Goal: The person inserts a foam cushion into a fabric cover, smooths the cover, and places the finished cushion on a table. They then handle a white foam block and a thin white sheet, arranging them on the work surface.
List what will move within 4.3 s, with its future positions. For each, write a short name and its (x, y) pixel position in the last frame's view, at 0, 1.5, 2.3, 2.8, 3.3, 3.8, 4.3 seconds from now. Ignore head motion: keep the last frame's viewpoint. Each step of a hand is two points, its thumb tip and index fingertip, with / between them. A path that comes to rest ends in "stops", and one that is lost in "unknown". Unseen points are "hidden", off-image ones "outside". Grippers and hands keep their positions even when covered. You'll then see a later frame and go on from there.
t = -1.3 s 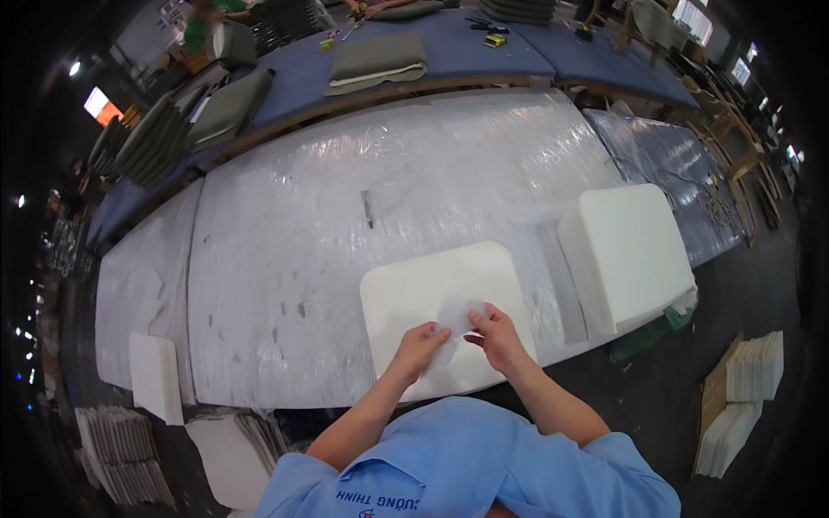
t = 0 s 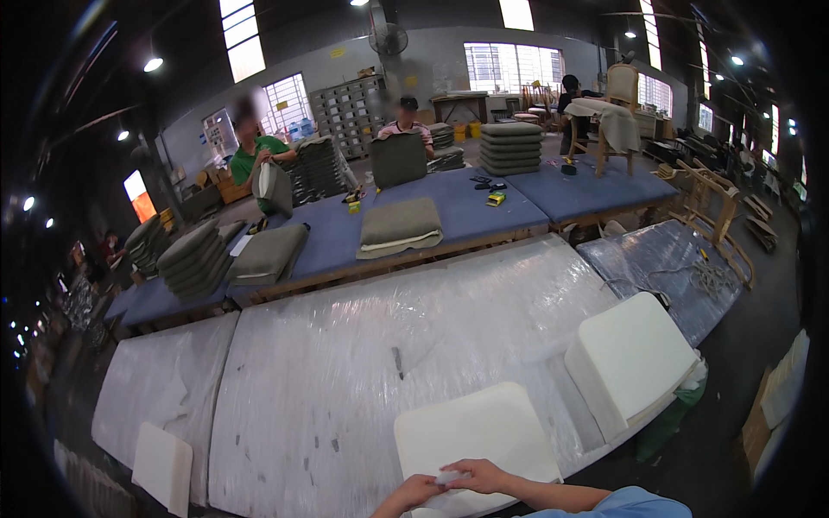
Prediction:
small white batting patch: (449, 477) (452, 460) (412, 442) (421, 429) (403, 424) stops
small white batting patch: hidden (451, 482) (428, 461) (416, 450) (412, 450) (417, 448) (395, 472)
left hand: (448, 489)/(444, 490) (452, 464)/(456, 466) (401, 453)/(397, 454) (411, 438)/(411, 435) (409, 436)/(406, 433) (412, 435)/(411, 432) (388, 466)/(383, 453)
right hand: (448, 483)/(446, 471) (459, 455)/(458, 457) (418, 430)/(423, 434) (429, 420)/(431, 422) (394, 411)/(396, 413) (396, 424)/(400, 427) (398, 422)/(398, 400)

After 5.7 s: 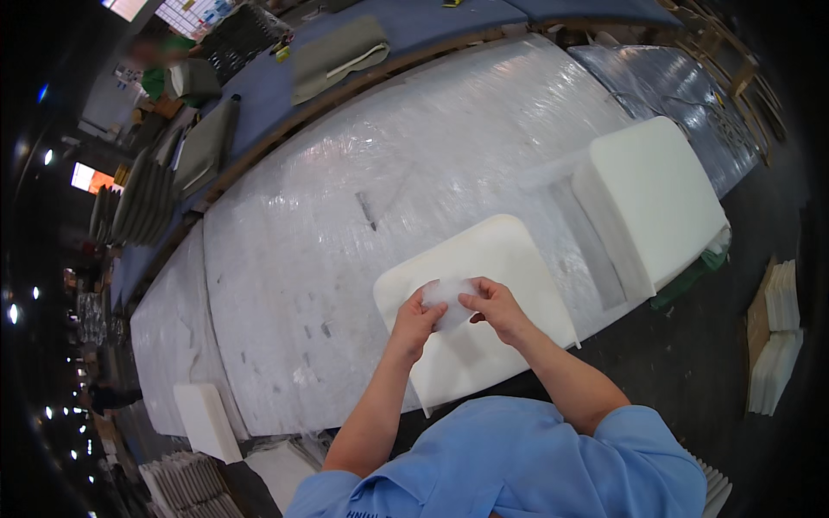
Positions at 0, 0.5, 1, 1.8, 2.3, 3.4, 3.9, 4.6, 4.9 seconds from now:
small white batting patch: (448, 300) (492, 245) (510, 235) (512, 229) (501, 227) (496, 227) hidden hidden hidden
left hand: (447, 303)/(440, 282) (477, 252)/(462, 226) (502, 244)/(500, 223) (512, 255)/(503, 224) (523, 269)/(515, 243) (518, 271)/(509, 245) (491, 368)/(487, 338) (494, 366)/(490, 337) (493, 364)/(483, 341)
right hand: (464, 293)/(463, 296) (506, 250)/(511, 251) (510, 239)/(515, 241) (522, 227)/(522, 213) (494, 211)/(495, 223) (486, 226)/(487, 208) (485, 238)/(488, 213) (479, 242)/(492, 210) (479, 240)/(486, 205)

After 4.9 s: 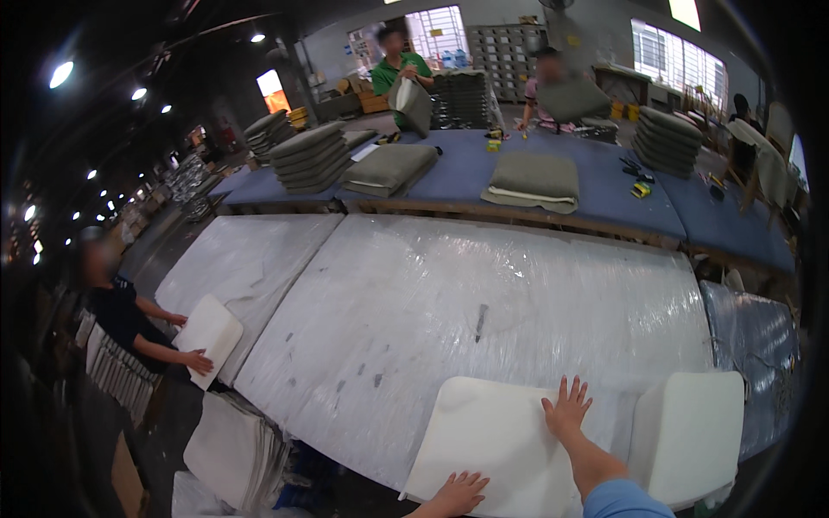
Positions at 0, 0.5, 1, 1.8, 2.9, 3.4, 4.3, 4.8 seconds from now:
left hand: (479, 499)/(487, 477) outside outside outside outside unknown
right hand: (544, 403)/(568, 381) (528, 433)/(545, 408) (402, 517)/(401, 495) outside outside outside outside outside

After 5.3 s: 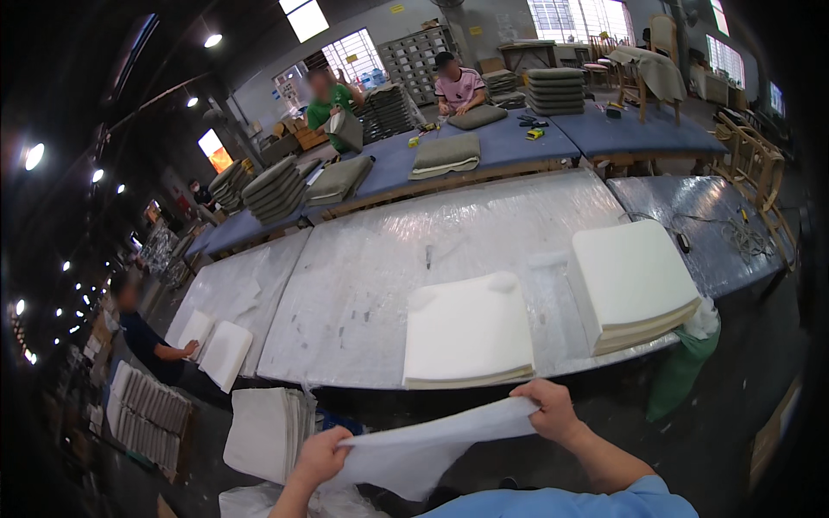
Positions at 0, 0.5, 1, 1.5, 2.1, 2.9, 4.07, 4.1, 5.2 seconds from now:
large thin white batting sheet: (427, 445) (432, 342) (442, 263) (461, 270) (462, 305) (455, 268) (448, 225) (447, 221) (449, 277)
left hand: (351, 447)/(349, 441) (353, 307)/(345, 304) (388, 237)/(384, 235) (412, 242)/(409, 237) (404, 327)/(401, 339) (398, 260)/(395, 252) (441, 274)/(426, 278) (436, 271)/(420, 275) (394, 257)/(396, 265)
right hand: (533, 405)/(516, 394) (538, 290)/(533, 278) (520, 228)/(521, 218) (510, 234)/(516, 230) (532, 313)/(540, 322) (530, 258)/(537, 254) (488, 199)/(485, 191) (489, 193)/(484, 185) (513, 223)/(531, 220)

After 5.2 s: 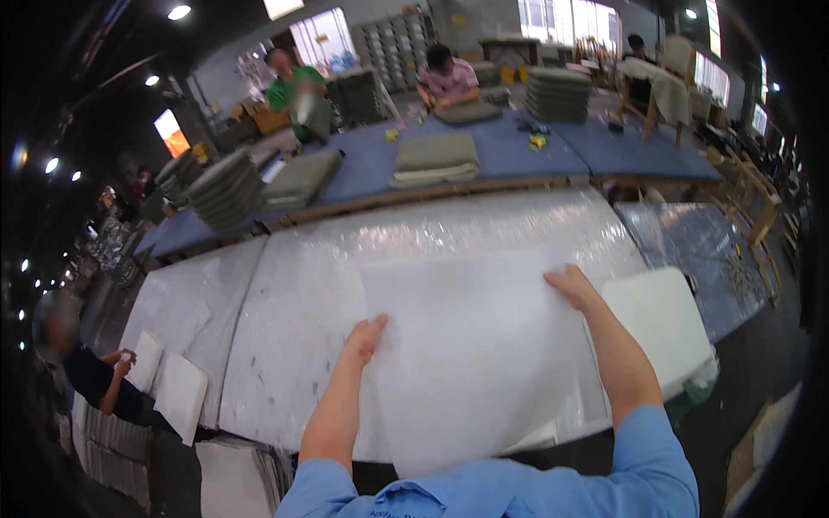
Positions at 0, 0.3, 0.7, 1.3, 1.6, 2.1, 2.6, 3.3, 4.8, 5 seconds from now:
large thin white batting sheet: (469, 352) (469, 386) (472, 384) (476, 384) (474, 381) (471, 381) (478, 387) (471, 387) (481, 384) (479, 384)
left hand: (385, 314)/(384, 319) (398, 344)/(400, 349) (409, 335)/(407, 341) (396, 332)/(392, 339) (389, 335)/(383, 341) (389, 329)/(387, 336) (421, 402)/(411, 403) (393, 401)/(392, 405) (402, 433)/(406, 436) (408, 426)/(410, 428)
right hand: (543, 276)/(559, 269) (527, 313)/(543, 310) (529, 316)/(530, 322) (547, 316)/(548, 320) (547, 314)/(549, 318) (542, 312)/(544, 316) (545, 392)/(552, 399) (541, 386)/(546, 388) (556, 411)/(560, 413) (553, 392)/(555, 397)

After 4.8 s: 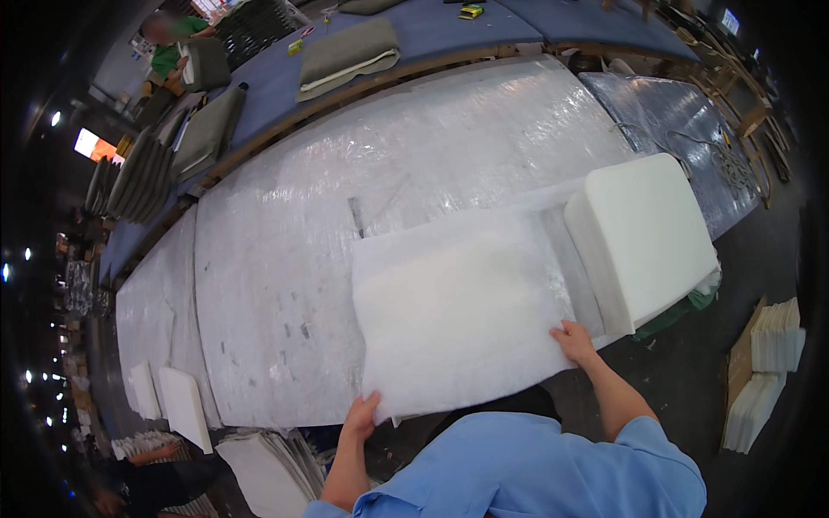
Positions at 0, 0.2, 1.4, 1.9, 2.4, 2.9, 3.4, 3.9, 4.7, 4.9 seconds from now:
large thin white batting sheet: (457, 312) (454, 313) (449, 314) (454, 310) (448, 304) (483, 284) (448, 299) (443, 301) (440, 294) (444, 303)
left hand: (381, 388)/(388, 387) (385, 379)/(390, 377) (350, 326)/(357, 328) (364, 315)/(368, 318) (360, 312)/(357, 313) (431, 328)/(418, 297) (386, 259)/(372, 262) (334, 270)/(336, 275) (323, 270)/(319, 269) (346, 321)/(340, 323)
right hand: (550, 331)/(554, 332) (543, 311)/(547, 313) (526, 269)/(530, 275) (522, 253)/(530, 261) (510, 235)/(518, 244) (515, 261)/(521, 256) (485, 222)/(493, 224) (517, 203)/(523, 221) (505, 201)/(509, 208) (531, 253)/(535, 253)

